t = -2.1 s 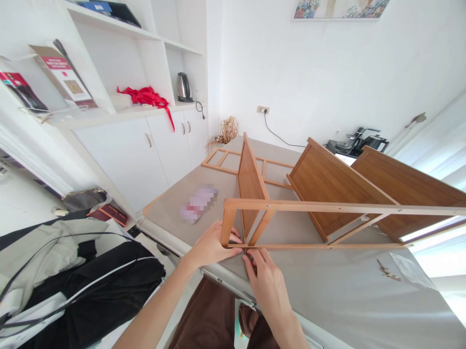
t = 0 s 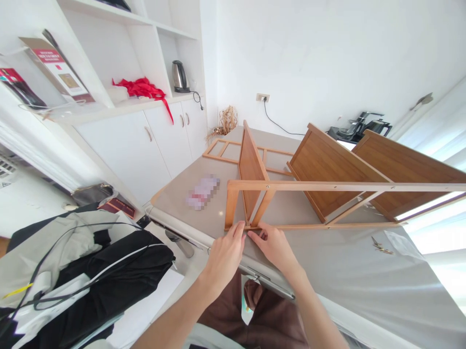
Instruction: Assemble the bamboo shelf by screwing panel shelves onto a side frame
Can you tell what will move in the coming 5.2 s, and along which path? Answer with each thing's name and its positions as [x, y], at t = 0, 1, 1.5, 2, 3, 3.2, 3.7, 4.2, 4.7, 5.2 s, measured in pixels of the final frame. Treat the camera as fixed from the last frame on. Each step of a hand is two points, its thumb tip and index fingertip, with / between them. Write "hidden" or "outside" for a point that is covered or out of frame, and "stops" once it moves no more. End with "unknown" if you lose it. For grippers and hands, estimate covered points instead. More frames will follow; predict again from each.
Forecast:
right hand: [252, 232]/[255, 237] [251, 233]/[256, 239] [252, 232]/[254, 230] [252, 231]/[253, 230] [258, 241]/[255, 245] [259, 241]/[255, 246] [263, 241]/[256, 246] stops

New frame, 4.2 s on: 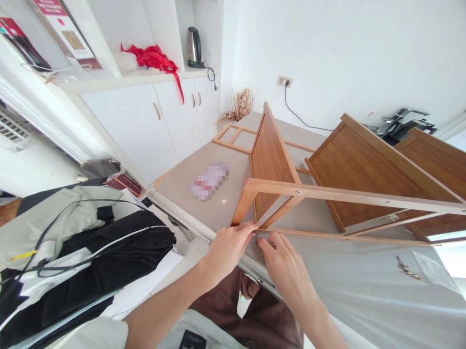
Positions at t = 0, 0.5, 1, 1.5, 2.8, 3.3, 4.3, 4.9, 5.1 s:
small metal hex key: [257, 236] [257, 237] [256, 238] [256, 238] [258, 238] [259, 238] [258, 238] [257, 241] [262, 247]
left hand: [253, 235]/[260, 227] [254, 236]/[260, 228] [253, 236]/[260, 228] [254, 235]/[260, 228] [252, 231]/[257, 214] [253, 229]/[261, 210] stops

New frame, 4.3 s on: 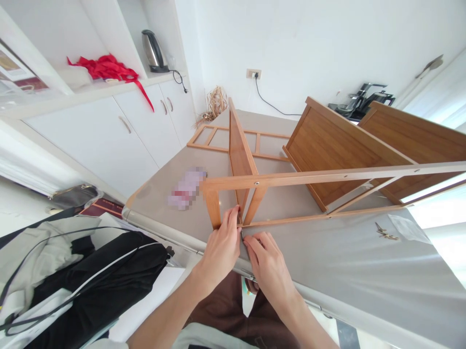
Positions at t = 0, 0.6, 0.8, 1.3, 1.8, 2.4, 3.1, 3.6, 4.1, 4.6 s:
left hand: [237, 228]/[241, 209] [234, 230]/[239, 210] [235, 230]/[239, 209] [235, 231]/[238, 210] [235, 231]/[237, 208] [235, 231]/[238, 209] [234, 233]/[238, 208] [234, 234]/[238, 206] [234, 233]/[237, 207] [221, 281]/[243, 251]

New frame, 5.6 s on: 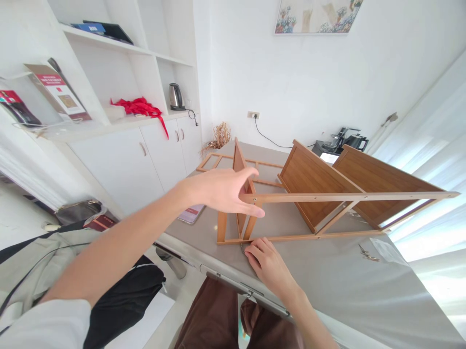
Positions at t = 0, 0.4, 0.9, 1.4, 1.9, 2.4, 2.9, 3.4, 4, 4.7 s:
left hand: [254, 214]/[252, 182] [233, 252]/[235, 219] [234, 242]/[239, 223] [233, 244]/[239, 226] stops
right hand: [250, 253]/[246, 257] [249, 252]/[245, 255] [249, 252]/[245, 254] [249, 253]/[244, 254] [248, 252]/[243, 252] [250, 255]/[241, 248] [253, 257]/[249, 257] [252, 257]/[248, 259] stops

